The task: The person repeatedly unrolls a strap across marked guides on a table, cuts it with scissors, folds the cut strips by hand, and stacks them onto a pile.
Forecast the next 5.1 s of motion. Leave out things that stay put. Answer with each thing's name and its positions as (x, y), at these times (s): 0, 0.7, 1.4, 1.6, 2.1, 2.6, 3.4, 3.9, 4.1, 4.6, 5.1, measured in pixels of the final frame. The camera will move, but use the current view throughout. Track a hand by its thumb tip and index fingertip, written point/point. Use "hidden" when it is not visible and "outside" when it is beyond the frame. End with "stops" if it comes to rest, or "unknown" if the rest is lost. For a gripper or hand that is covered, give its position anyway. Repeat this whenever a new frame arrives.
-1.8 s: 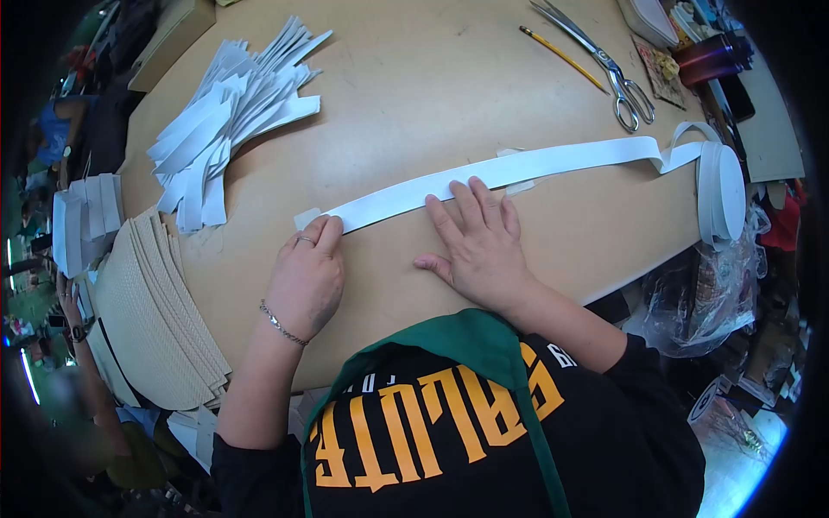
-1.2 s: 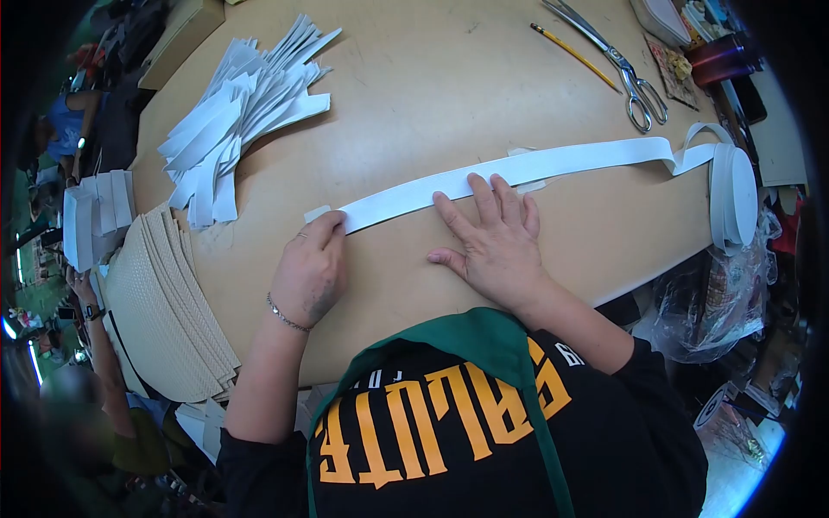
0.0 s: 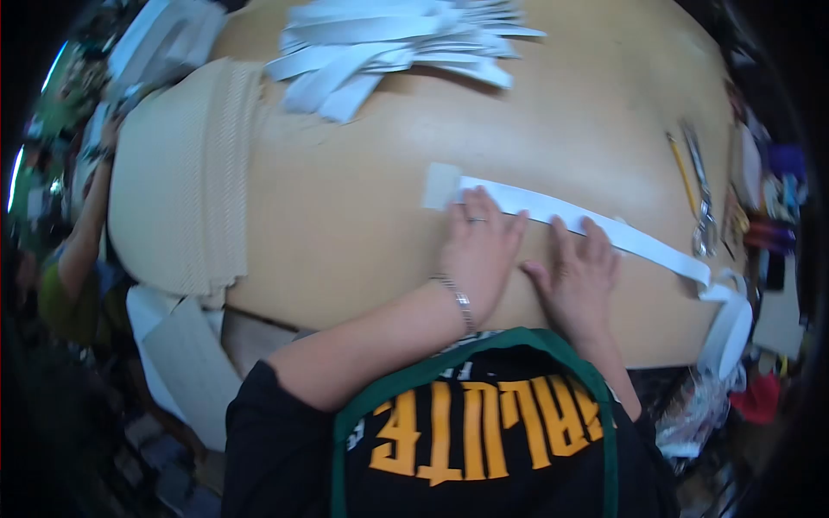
large silver scissors: (703, 197) (703, 197) (704, 193) (706, 193) (696, 305) (592, 347) (607, 322) (609, 316) (608, 315) (607, 314) (600, 310)
long white strap: (589, 227) (613, 231) (607, 232) stops
left hand: (501, 248)/(514, 204) (529, 245)/(551, 216) (529, 246)/(549, 213) (527, 244)/(550, 212) (530, 242)/(544, 215) (528, 242)/(541, 216) (527, 243)/(542, 214) (529, 245)/(535, 224) (530, 246)/(538, 220) (528, 244)/(546, 213) (527, 242)/(547, 213)
right hand: (528, 265)/(559, 220) (577, 270)/(602, 225) (700, 238)/(707, 231) (707, 239)/(711, 233) (686, 342)/(667, 344) (568, 394)/(557, 400) (587, 362)/(571, 378) (593, 355)/(573, 374) (592, 354)/(573, 373) (588, 351)/(573, 372) (570, 347)/(568, 371)

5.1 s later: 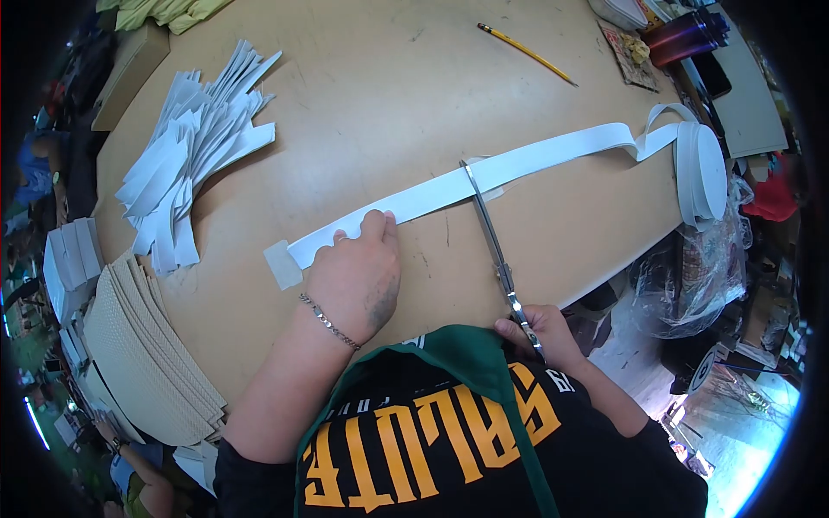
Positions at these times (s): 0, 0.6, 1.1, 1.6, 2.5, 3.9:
large silver scissors: (501, 269) (506, 266) (509, 264) (579, 43) (563, 40) (563, 40)
long white strap: (479, 176) (480, 171) (481, 169) (541, 145) (535, 141) (570, 142)
short white strap strip: hidden hidden hidden (386, 212) (383, 215) (212, 252)
left hand: (369, 266)/(376, 221) (371, 270)/(376, 220) (377, 269)/(380, 222) (370, 273)/(377, 219) (372, 273)/(377, 218) (205, 291)/(206, 283)
right hand: (493, 323)/(510, 342) (509, 317)/(523, 341) (514, 320)/(525, 338) (591, 85)/(606, 93) (474, 247)/(474, 200) (454, 222)/(427, 183)

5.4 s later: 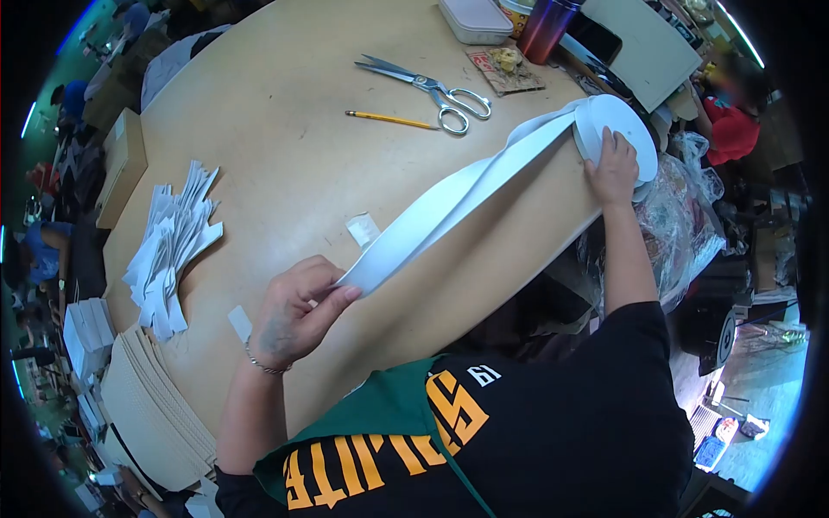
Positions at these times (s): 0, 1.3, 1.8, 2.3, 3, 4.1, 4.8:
long white strap: (453, 197) (401, 255) (390, 260) (381, 255) (349, 270) (346, 249) (355, 244)
left hand: (354, 292)/(348, 291) (282, 371)/(274, 369) (258, 331)/(259, 320) (245, 324)/(245, 315) (216, 327)/(217, 318) (242, 316)/(244, 309) (247, 326)/(250, 324)
right hand: (590, 162)/(606, 126) (300, 370)/(255, 329) (276, 332)/(282, 324) (268, 329)/(270, 315) (333, 294)/(344, 273) (271, 318)/(254, 306) (275, 311)/(260, 307)

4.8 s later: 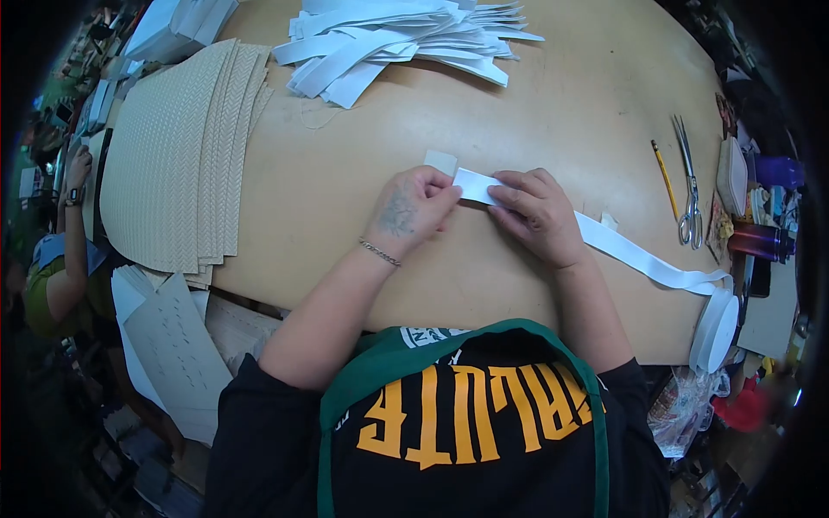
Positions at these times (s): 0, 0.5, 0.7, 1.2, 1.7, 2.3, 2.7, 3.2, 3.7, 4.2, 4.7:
long white strap: (589, 231) (591, 235) (588, 231) (575, 223) (573, 222) (571, 220) (569, 219) (569, 220) (578, 222) (609, 239) (600, 235)
left hand: (456, 188)/(453, 188) (449, 197)/(443, 187) (447, 196)/(445, 188) (449, 196)/(445, 192) (447, 194)/(445, 191) (441, 192)/(441, 181) (435, 192)/(443, 184) (435, 194)/(446, 181) (441, 203)/(453, 185) (456, 203)/(464, 192) (465, 213)/(475, 205)
right hand: (500, 208)/(498, 192) (499, 207)/(496, 191) (492, 203)/(490, 188) (480, 199)/(474, 183) (480, 199)/(475, 182) (478, 200)/(467, 177) (479, 201)/(469, 177) (481, 203)/(467, 177) (479, 204)/(469, 177) (616, 272)/(632, 238) (642, 272)/(645, 256)

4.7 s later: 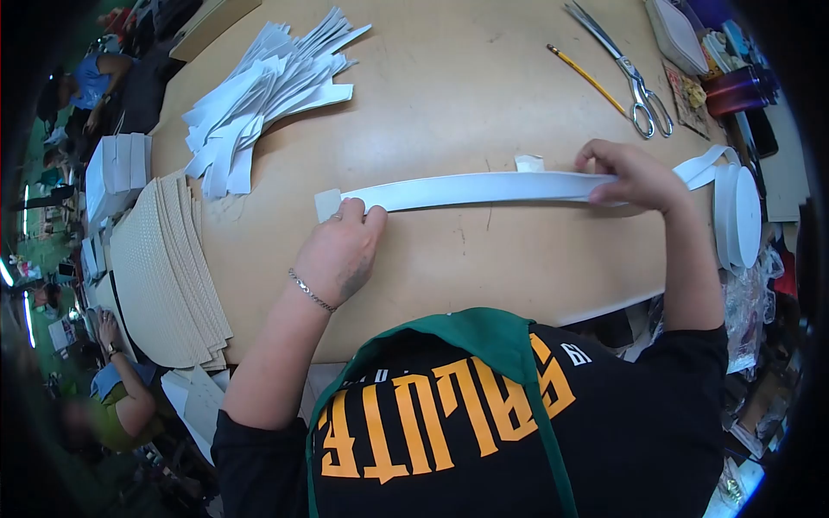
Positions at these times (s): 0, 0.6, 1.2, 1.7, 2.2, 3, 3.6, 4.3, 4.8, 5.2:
large silver scissors: (628, 70) (628, 70) (628, 70) (628, 70) (628, 70) (628, 70) (688, 154) (573, 267) (534, 273) (536, 272)
long white strap: (512, 186) (530, 176) (531, 179) (534, 176) (536, 175) (544, 175) (534, 176) (542, 172) (520, 176) (517, 174)
left hand: (359, 237)/(363, 225) (363, 237)/(399, 193) (359, 241)/(396, 194) (360, 239)/(393, 198) (363, 241)/(400, 195) (408, 242)/(423, 195) (405, 237)/(420, 195) stops
right hand: (595, 199)/(593, 178) (612, 188)/(608, 154) (536, 201)/(529, 174) (496, 232)/(486, 198) (436, 249)/(440, 198) (620, 105)/(635, 86) (664, 198)/(666, 207) (586, 315)/(566, 332) (529, 332)/(531, 339) (525, 336)/(531, 327)

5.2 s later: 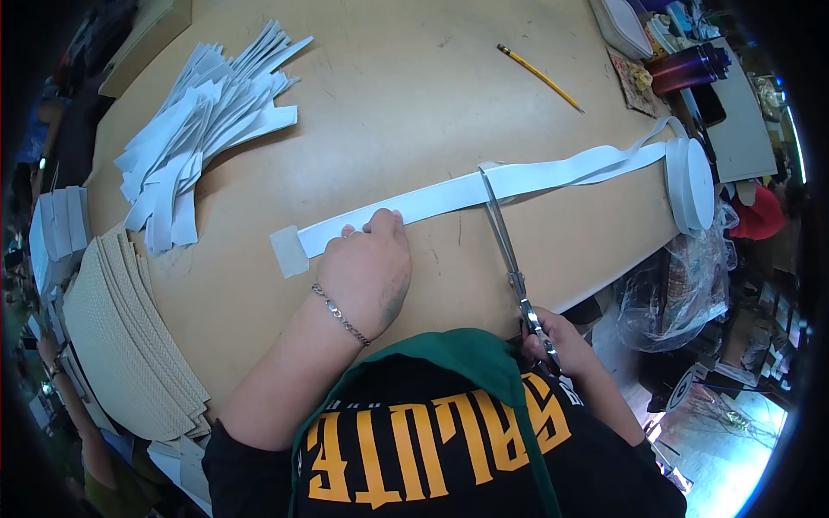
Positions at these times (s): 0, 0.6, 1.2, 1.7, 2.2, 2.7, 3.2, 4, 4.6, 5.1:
large silver scissors: (517, 280) (568, 205) (477, 179) (619, 183) (527, 322) (519, 296) (518, 278) (514, 274) (513, 272) (584, 286)
long white strap: (486, 185) (500, 182) (502, 188) (497, 182) (499, 183) (501, 182) (496, 181) (495, 182) (502, 182) (588, 172)
left hand: (377, 264)/(385, 218) (378, 266)/(386, 218) (378, 262)/(388, 215) (378, 265)/(383, 221) (377, 262)/(384, 222) (378, 265)/(377, 237) (380, 261)/(382, 225) (376, 265)/(386, 218) stops
right hand: (516, 342)/(516, 331) (511, 286)/(518, 263) (524, 188)/(527, 169) (605, 228)/(624, 219) (522, 375)/(530, 373) (510, 342)/(513, 352) (511, 324)/(515, 339) (502, 323)/(509, 339) (492, 326)/(509, 339) (601, 361)/(578, 345)

